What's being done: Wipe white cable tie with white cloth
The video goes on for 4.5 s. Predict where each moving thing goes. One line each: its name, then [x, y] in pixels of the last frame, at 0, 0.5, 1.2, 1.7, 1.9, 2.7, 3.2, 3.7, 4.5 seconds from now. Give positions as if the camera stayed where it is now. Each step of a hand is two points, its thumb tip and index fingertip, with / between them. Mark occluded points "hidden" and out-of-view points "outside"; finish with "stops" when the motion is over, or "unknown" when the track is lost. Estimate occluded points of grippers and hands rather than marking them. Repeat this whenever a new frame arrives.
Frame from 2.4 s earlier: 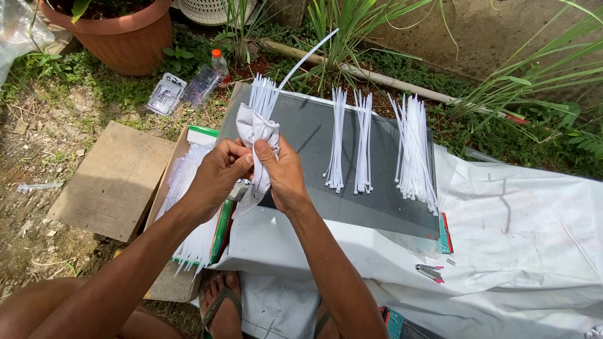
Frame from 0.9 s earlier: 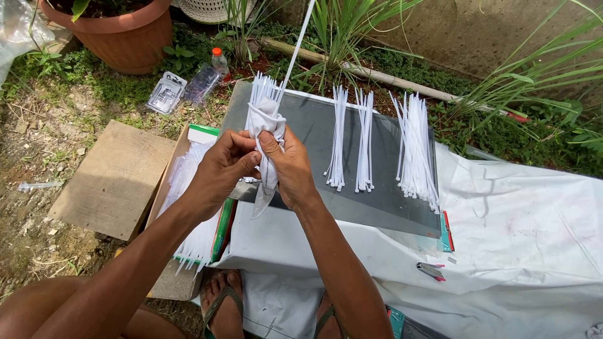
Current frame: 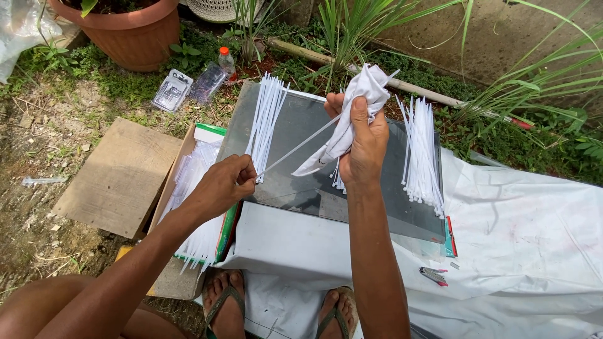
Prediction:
white cloth: [351, 118] [415, 118] [364, 130] [353, 132] [333, 134] [299, 162] [299, 162] [286, 157] [287, 150]
white cable tie: [325, 127] [273, 113] [249, 129] [243, 133] stops
white cable tie: hidden hidden hidden hidden hidden hidden [167, 176] [160, 150] [311, 107]
left hand: [255, 183]/[252, 182] [213, 169]/[214, 168] [225, 172]/[226, 171] [192, 172]/[188, 171] [180, 211]/[177, 212] [164, 221]/[166, 225] [140, 166]/[136, 175] [112, 130]/[110, 125] [258, 173]/[252, 160]
right hand: [359, 98]/[351, 95] [440, 97]/[427, 93] [380, 109]/[368, 108] [367, 110]/[355, 109] [339, 112]/[329, 112] [294, 144]/[297, 153] [293, 145]/[304, 157] [289, 143]/[274, 133] [296, 128]/[277, 130]

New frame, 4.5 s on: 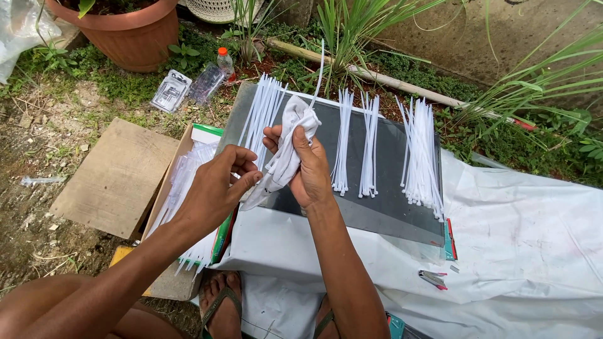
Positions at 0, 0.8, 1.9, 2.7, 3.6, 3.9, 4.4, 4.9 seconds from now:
white cloth: [287, 149] [250, 158] [237, 167] [307, 127] [230, 168] [264, 150] [408, 115] [275, 166]
white cable tie: [311, 105] [284, 89] [274, 74] [320, 124] [217, 70] [314, 99] [315, 140] [257, 112]
left hand: [258, 172]/[253, 158] [260, 168]/[259, 170] [246, 166]/[256, 173] [274, 199]/[273, 205] [254, 166]/[253, 171] [266, 191]/[266, 192] [249, 199]/[247, 202] [231, 157]/[228, 160]
right hand: [297, 127]/[277, 128] [263, 140]/[257, 140] [245, 151]/[238, 148] [328, 99]/[319, 101] [255, 153]/[252, 144] [293, 120]/[282, 119] [442, 96]/[433, 89] [272, 174]/[277, 151]

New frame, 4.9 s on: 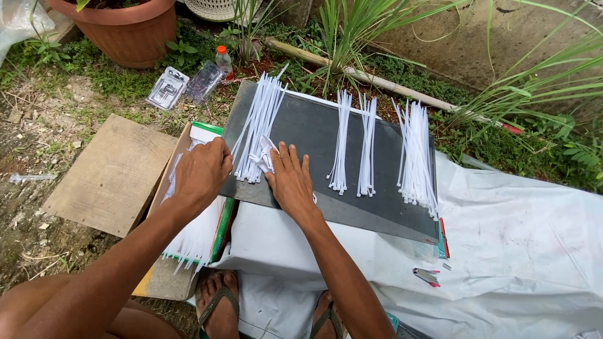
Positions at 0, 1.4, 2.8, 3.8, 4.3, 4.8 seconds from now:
white cloth: [275, 165] [299, 169] [299, 169] [299, 169] [292, 169] [287, 170]
left hand: [227, 156]/[224, 159] [251, 177]/[251, 161] [241, 150]/[239, 143] [249, 166]/[253, 152] [215, 155]/[216, 147] [170, 240]/[168, 243]
right hand: [268, 174]/[273, 150] [276, 170]/[287, 151] [258, 169]/[262, 142] [251, 157]/[259, 148] [281, 153]/[286, 138] [274, 178]/[279, 154]

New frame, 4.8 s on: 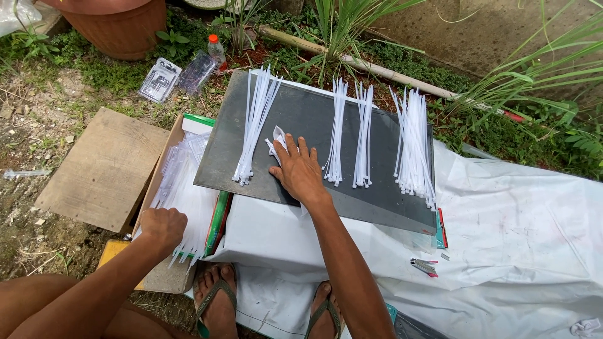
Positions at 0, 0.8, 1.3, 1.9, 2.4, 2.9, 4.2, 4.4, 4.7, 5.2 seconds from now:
white cloth: [285, 162] [285, 162] [285, 162] [294, 170] [278, 178] [264, 177] [289, 192] [270, 193] [267, 175] [279, 159]
white cable tie: hidden hidden hidden [125, 172] [161, 156] [167, 168] [243, 127] [237, 111] [267, 126] [303, 122]
left hand: [170, 233]/[168, 236] [159, 225]/[163, 223] [155, 210]/[157, 212] [94, 170]/[95, 158] [137, 131]/[138, 126] [116, 125]/[134, 120] [195, 62]/[205, 65] [194, 68]/[201, 65] [256, 84]/[249, 80] [250, 175]/[249, 173]
right hand: [272, 169]/[277, 144] [271, 169]/[277, 142] [275, 168]/[279, 144] [290, 145]/[288, 142] [286, 151]/[285, 152] [285, 160]/[287, 159] [301, 165]/[286, 150] [282, 174]/[277, 157] [266, 161]/[277, 154] [287, 137]/[292, 131]

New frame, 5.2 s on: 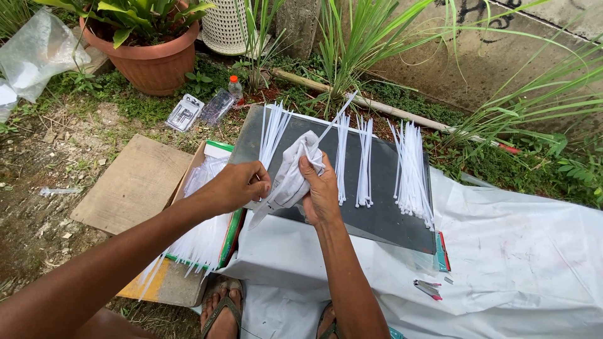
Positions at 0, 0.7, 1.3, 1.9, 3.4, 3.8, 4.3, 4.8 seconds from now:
white cloth: [294, 174] [282, 173] [277, 182] [287, 176] [313, 166] [365, 155] [277, 176] [330, 161]
white cable tie: [316, 143] [308, 129] [318, 140] [314, 140] [324, 155] [308, 139] [335, 140] [323, 156]
left hand: [268, 187]/[267, 186] [273, 185]/[275, 188] [272, 181]/[267, 184] [271, 190]/[267, 191] [263, 193]/[263, 191] [228, 164]/[222, 163] [267, 180]/[265, 178] [245, 175]/[244, 178]
right hand: [302, 155]/[306, 151] [280, 165]/[282, 157] [277, 168]/[277, 164] [295, 155]/[295, 148] [328, 143]/[324, 136] [395, 146]/[386, 133] [276, 165]/[275, 157] [354, 138]/[346, 134]

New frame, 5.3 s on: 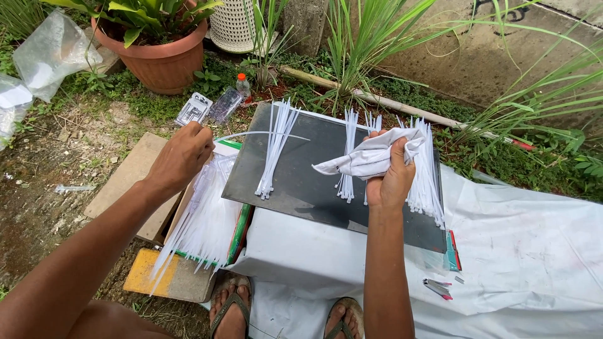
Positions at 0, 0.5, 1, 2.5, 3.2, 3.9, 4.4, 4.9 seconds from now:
white cloth: [372, 155] [339, 166] [325, 173] [306, 181] [290, 168] [271, 196] [272, 196] [299, 186]
white cable tie: [256, 133] [267, 142] hidden hidden hidden hidden hidden hidden
white cable tie: hidden hidden hidden [148, 211] [241, 225] [281, 215] [276, 199] [211, 127]
left hand: [208, 149]/[204, 149] [245, 178]/[244, 177] [229, 180]/[228, 179] [162, 206]/[159, 204] [258, 206]/[256, 211] [249, 158]/[258, 146] [248, 152]/[250, 154] [116, 96]/[119, 95]
right hand: [404, 138]/[395, 131] [361, 145]/[357, 140] [322, 153]/[326, 146] [301, 182]/[307, 169] [327, 149]/[299, 140] [270, 177]/[265, 184] [268, 178]/[265, 184] [301, 167]/[293, 169]

